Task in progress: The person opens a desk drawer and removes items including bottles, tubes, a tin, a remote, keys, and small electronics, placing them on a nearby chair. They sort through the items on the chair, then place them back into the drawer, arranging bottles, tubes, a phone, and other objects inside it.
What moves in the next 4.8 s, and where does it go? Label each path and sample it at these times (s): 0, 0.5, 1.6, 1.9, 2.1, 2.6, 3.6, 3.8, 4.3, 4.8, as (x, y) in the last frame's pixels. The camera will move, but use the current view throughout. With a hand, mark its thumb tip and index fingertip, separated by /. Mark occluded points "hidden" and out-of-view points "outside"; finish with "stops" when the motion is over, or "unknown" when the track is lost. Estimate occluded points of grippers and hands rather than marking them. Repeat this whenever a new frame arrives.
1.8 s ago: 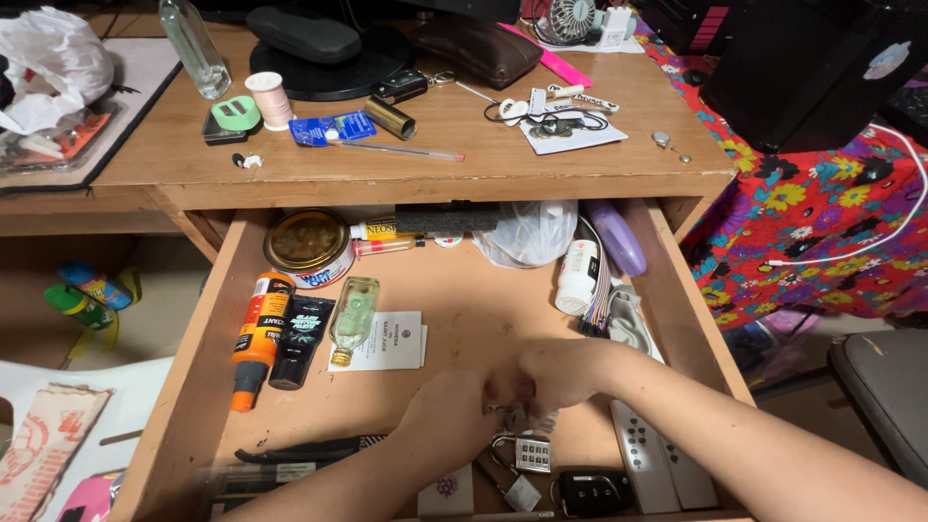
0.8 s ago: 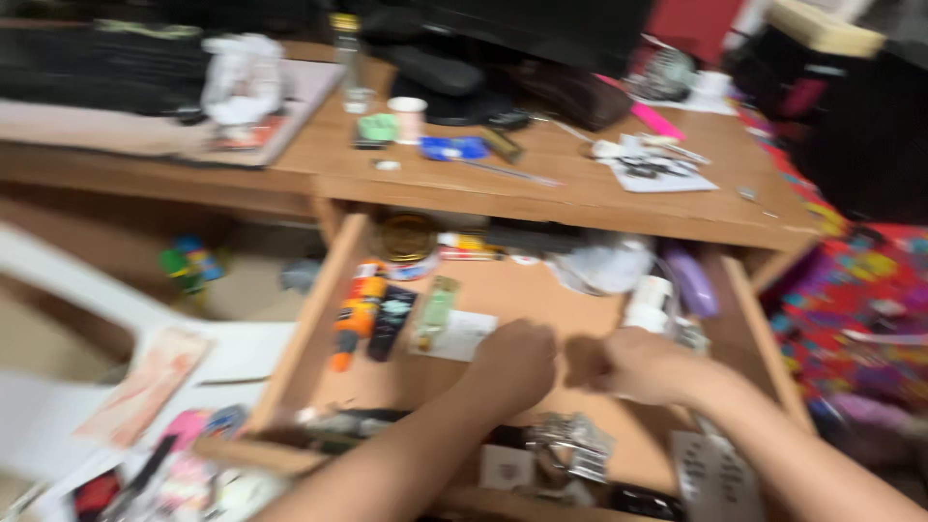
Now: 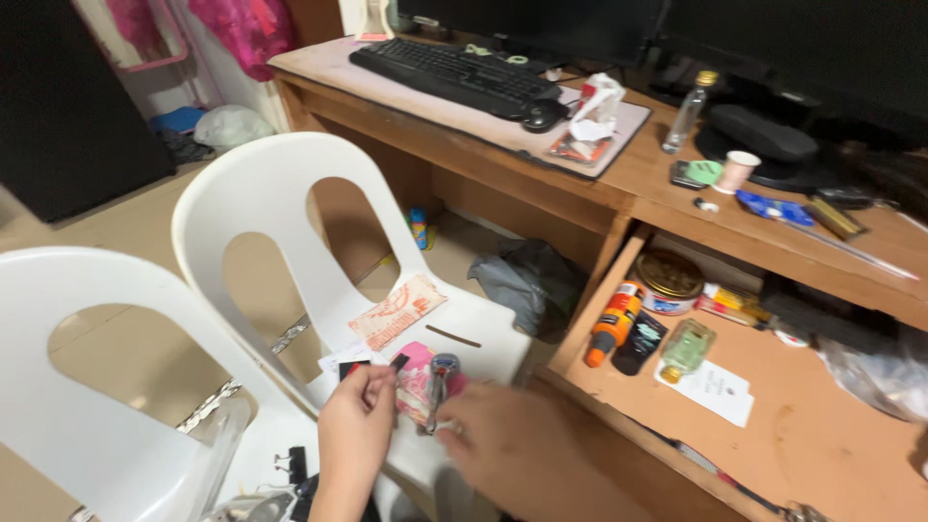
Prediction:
keys on a ring: hidden hidden (412, 426) (410, 429) (404, 405) (476, 408) (832, 493) (823, 513) outside (863, 502)
left hand: (388, 384)/(388, 378) (404, 429)/(399, 427) (411, 448)/(413, 438) (396, 435)/(399, 428) (398, 412)/(393, 407) (446, 398)/(456, 399) (833, 459)/(815, 465) (811, 491)/(797, 485) outside (851, 478)/(831, 477)
right hand: (448, 441)/(449, 425) (434, 469)/(434, 459) (450, 486)/(443, 445) (441, 491)/(444, 443) (435, 482)/(443, 438) (511, 435)/(499, 389) (859, 506)/(864, 520) outside outside outside

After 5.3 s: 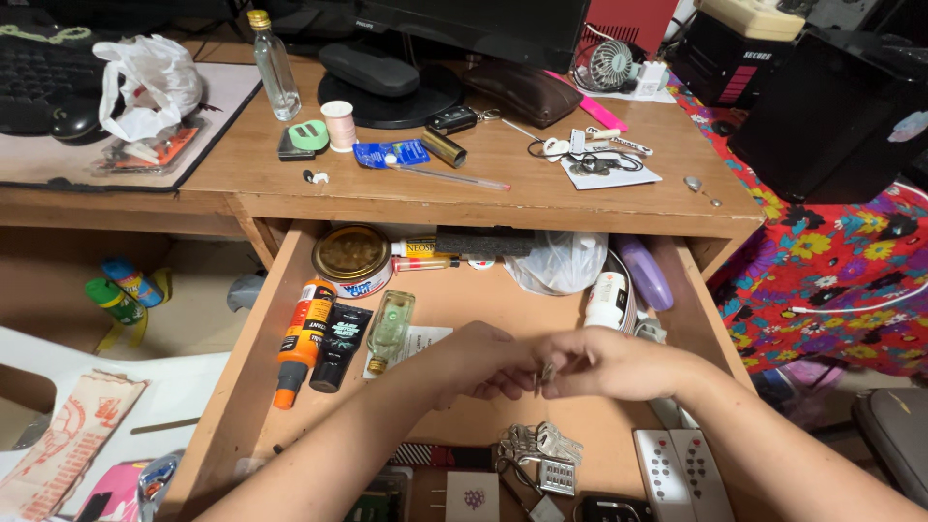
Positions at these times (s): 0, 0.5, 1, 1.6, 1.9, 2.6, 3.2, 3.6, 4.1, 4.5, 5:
keys on a ring: (545, 373) (543, 350) (550, 336) (548, 351) (546, 398) (552, 447) (537, 442) stops
left hand: (535, 356)/(530, 375) (533, 342)/(528, 356) (546, 364)/(552, 309) (544, 370)/(538, 343) (523, 400)/(518, 391) (518, 441)/(505, 428) (521, 400)/(506, 388) (510, 337)/(489, 317) outside outside outside
right hand: (547, 397)/(556, 384) (562, 357)/(557, 357) (570, 339)/(541, 347) (552, 386)/(535, 359) (562, 408)/(568, 404) (552, 441)/(545, 429) (554, 420)/(552, 411) (558, 360)/(553, 340) outside/(151, 520) outside outside

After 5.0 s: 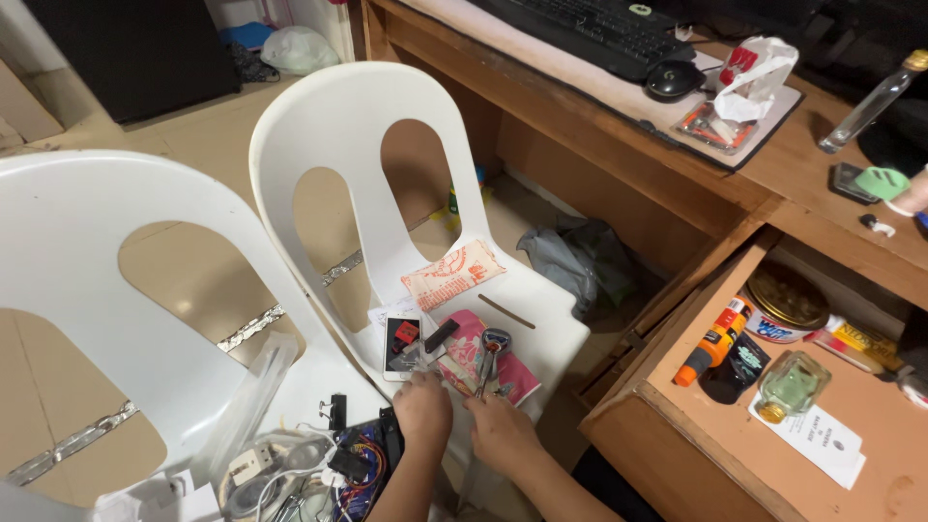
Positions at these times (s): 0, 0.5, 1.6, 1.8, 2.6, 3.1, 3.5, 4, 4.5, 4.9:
small set of dark metal keys: hidden hidden (811, 402) outside outside outside outside stops
left hand: (440, 387)/(431, 384) (434, 386)/(433, 385) (816, 421)/(790, 412) outside outside outside outside outside outside (915, 513)/(908, 505)
right hand: (476, 430)/(470, 407) (472, 432)/(467, 413) (837, 417)/(790, 388) outside outside outside outside outside outside outside

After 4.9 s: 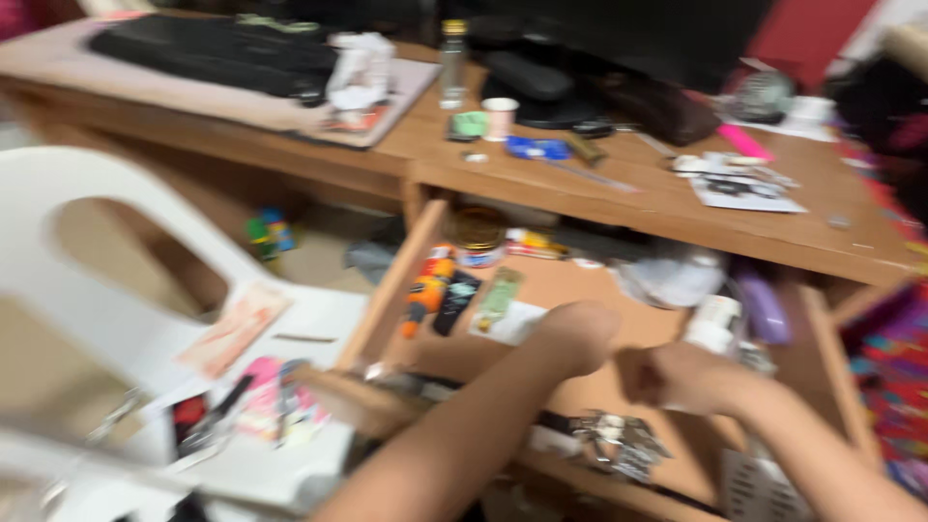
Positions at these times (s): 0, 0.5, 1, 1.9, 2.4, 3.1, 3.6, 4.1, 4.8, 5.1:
long black case: hidden outside outside outside outside outside (267, 420) (613, 352) (743, 318) (734, 298)
white pill bottle: (710, 325) (710, 325) (710, 325) (710, 325) (710, 325) (710, 325) (710, 325) (710, 325) (703, 321) (692, 340)
left hand: (605, 341)/(605, 337) (569, 299)/(556, 289) (131, 454)/(137, 442) outside outside outside (318, 448)/(303, 443) (539, 318)/(533, 315) (701, 324)/(693, 335) (695, 303)/(679, 310)
right hand: (649, 404)/(648, 391) (588, 353)/(594, 315) (233, 463)/(226, 425) outside outside/(253, 511) outside (338, 436)/(318, 445) (620, 385)/(620, 377) (739, 317)/(742, 328) (728, 293)/(744, 291)

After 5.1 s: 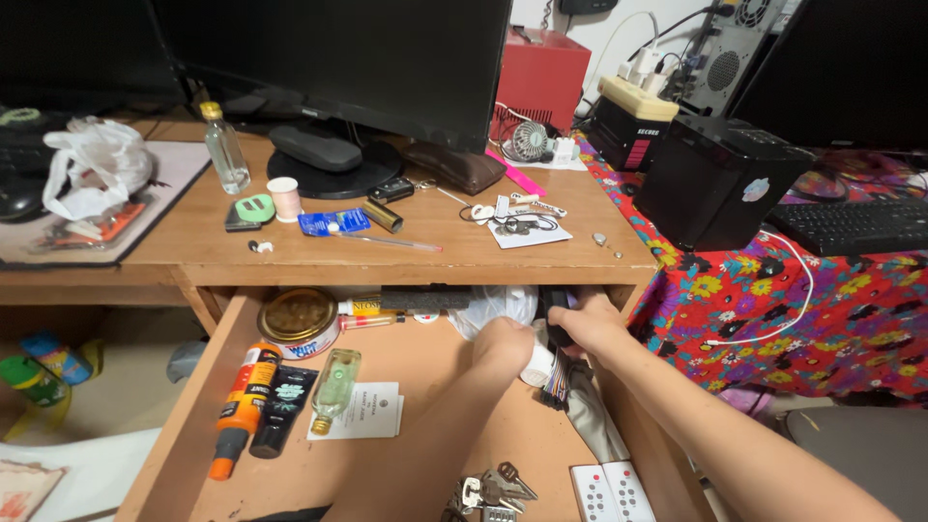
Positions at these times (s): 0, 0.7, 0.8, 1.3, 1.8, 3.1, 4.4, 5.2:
long black case: (555, 318) (538, 298) (538, 299) (538, 299) hidden hidden hidden hidden
left hand: (532, 327)/(522, 336) (537, 326)/(534, 327) (536, 335)/(529, 333) (545, 355)/(529, 354) (530, 341)/(520, 343) outside outside outside
right hand: (551, 313)/(564, 307) (527, 307)/(545, 289) (525, 308)/(544, 287) (527, 310)/(546, 293) (517, 318)/(540, 300) outside outside outside

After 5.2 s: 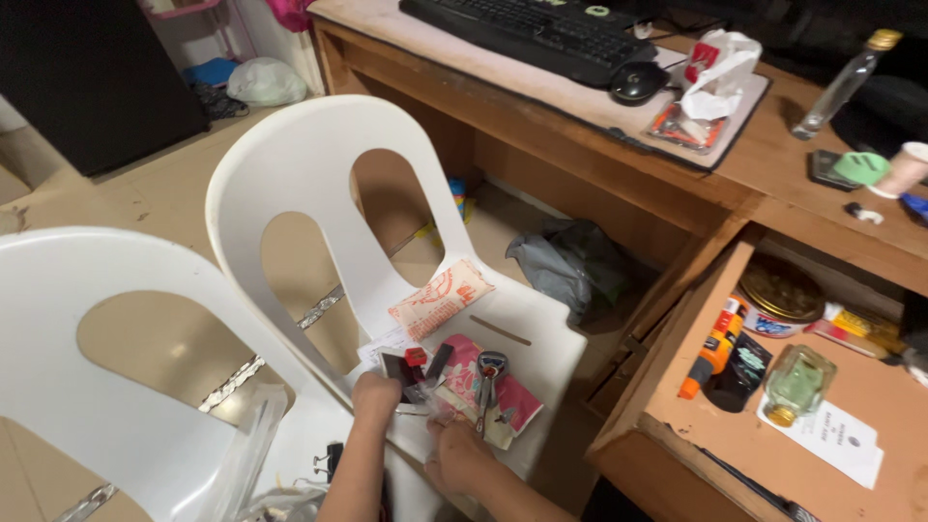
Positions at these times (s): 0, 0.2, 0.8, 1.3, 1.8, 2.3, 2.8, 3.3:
white smartphone: (396, 376) (396, 372) (387, 347) (830, 417) (902, 507) (731, 436) (707, 441) (735, 461)
left hand: (393, 379)/(389, 389) (388, 370)/(386, 381) (362, 364)/(368, 360) (758, 415)/(763, 408) (757, 329)/(751, 316) (728, 325)/(725, 313) (754, 329)/(747, 319) (754, 325)/(748, 317)
right hand: (431, 466)/(433, 420) (430, 458)/(431, 418) (437, 450)/(445, 402) (921, 493)/(844, 465) outside (774, 428)/(757, 426) (744, 430)/(727, 430) (768, 440)/(745, 443)

